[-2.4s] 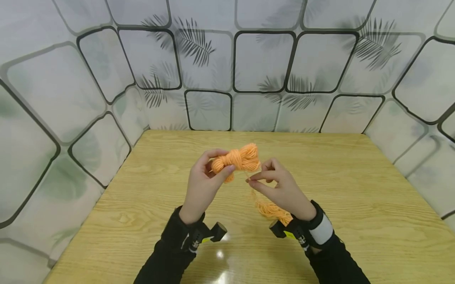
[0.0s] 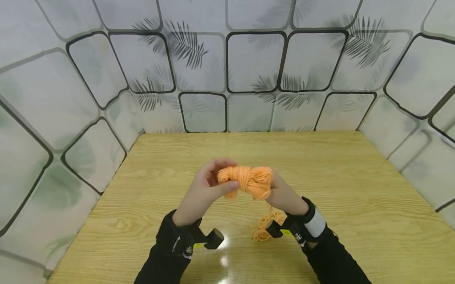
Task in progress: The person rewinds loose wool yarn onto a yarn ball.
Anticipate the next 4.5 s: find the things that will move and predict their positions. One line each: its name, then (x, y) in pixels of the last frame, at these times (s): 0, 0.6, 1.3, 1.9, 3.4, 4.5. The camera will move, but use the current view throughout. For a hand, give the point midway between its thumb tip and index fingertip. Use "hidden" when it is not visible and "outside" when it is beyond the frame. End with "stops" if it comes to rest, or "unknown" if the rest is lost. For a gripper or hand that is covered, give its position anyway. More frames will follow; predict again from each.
orange yarn ball: (246, 180) (239, 168) (248, 188) (255, 201) (236, 166) (250, 192)
loose orange yarn: (268, 225) (268, 226) (273, 222) (273, 224) (267, 228) (275, 217)
left hand: (239, 174) (235, 167) (249, 186) (252, 197) (230, 164) (250, 190)
right hand: (245, 185) (239, 196) (262, 177) (263, 172) (235, 203) (263, 183)

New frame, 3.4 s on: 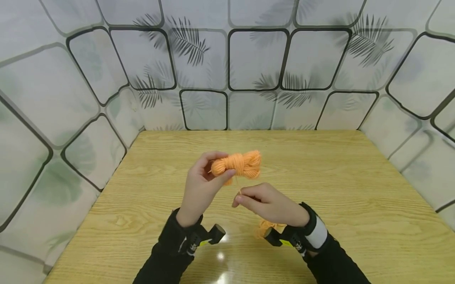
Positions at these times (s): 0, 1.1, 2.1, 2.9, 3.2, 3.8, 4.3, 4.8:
orange yarn ball: (237, 165) (251, 191) (249, 183) (236, 165) (236, 166) (240, 174) (245, 185) (254, 203)
loose orange yarn: (268, 227) (276, 217) (262, 216) (255, 223) (260, 223) (258, 229) (260, 228) (264, 226)
left hand: (231, 163) (252, 189) (241, 175) (232, 163) (234, 164) (239, 172) (246, 184) (253, 199)
right hand: (236, 202) (264, 182) (250, 183) (236, 204) (239, 204) (266, 182) (278, 173) (283, 164)

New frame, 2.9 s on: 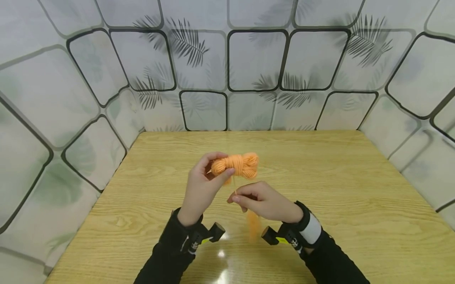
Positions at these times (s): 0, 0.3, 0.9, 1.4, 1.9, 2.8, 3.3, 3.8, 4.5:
orange yarn ball: (235, 166) (235, 166) (239, 175) (245, 186) (253, 203) (246, 183) (237, 168) (237, 167) (242, 180)
loose orange yarn: (255, 223) (260, 223) (258, 229) (259, 227) (263, 226) (261, 224) (260, 225) (261, 225) (264, 226)
left hand: (231, 163) (233, 164) (239, 173) (246, 184) (252, 199) (237, 177) (231, 165) (233, 164) (243, 178)
right hand: (236, 204) (238, 204) (265, 182) (277, 173) (282, 164) (249, 182) (235, 199) (244, 202) (267, 185)

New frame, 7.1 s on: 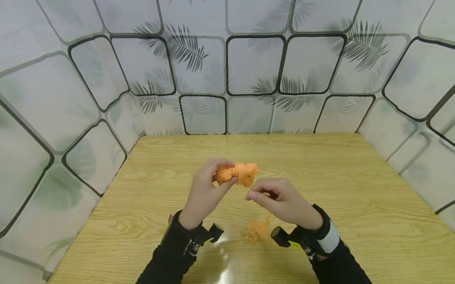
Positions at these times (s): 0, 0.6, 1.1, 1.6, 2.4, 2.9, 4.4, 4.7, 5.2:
orange yarn ball: (237, 174) (242, 185) (246, 193) (252, 204) (244, 180) (237, 169) (246, 192) (249, 198) (252, 207)
loose orange yarn: (259, 230) (272, 232) (282, 221) (282, 216) (268, 215) (262, 223) (285, 206) (287, 207) (285, 216)
left hand: (236, 173) (243, 183) (247, 191) (251, 201) (237, 176) (232, 169) (247, 190) (249, 197) (249, 202)
right hand: (249, 197) (267, 183) (278, 173) (274, 166) (242, 185) (235, 199) (272, 178) stops

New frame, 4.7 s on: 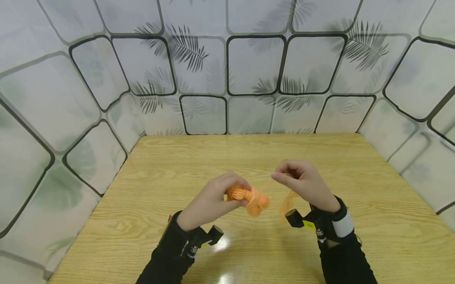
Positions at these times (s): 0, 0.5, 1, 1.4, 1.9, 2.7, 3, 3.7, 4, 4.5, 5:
orange yarn ball: (250, 198) (252, 207) (249, 202) (242, 192) (230, 173) (223, 159) (228, 163) (242, 191) (245, 197) (250, 199) (238, 176)
loose orange yarn: (287, 207) (286, 216) (285, 205) (284, 199) (283, 198) (265, 220) (271, 220) (285, 204) (287, 200) (279, 199) (269, 210)
left hand: (250, 197) (249, 202) (242, 194) (232, 182) (219, 168) (217, 159) (226, 164) (244, 188) (245, 194) (245, 191) (229, 169)
right hand: (274, 177) (276, 177) (276, 173) (270, 169) (259, 175) (238, 207) (245, 203) (267, 181) (271, 178) (264, 177) (251, 184)

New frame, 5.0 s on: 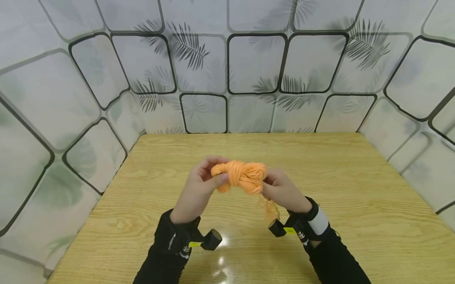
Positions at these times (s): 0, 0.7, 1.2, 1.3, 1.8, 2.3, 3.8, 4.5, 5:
orange yarn ball: (239, 175) (223, 157) (222, 157) (223, 159) (234, 173) (246, 197) (238, 175) (227, 161) (231, 166)
loose orange yarn: (270, 209) (250, 221) (254, 229) (255, 229) (256, 230) (278, 230) (269, 223) (254, 228) (270, 216)
left hand: (229, 168) (215, 157) (218, 157) (220, 159) (236, 172) (248, 195) (228, 170) (222, 160) (230, 165)
right hand: (252, 184) (234, 198) (241, 202) (244, 201) (261, 190) (274, 180) (239, 189) (238, 205) (250, 197)

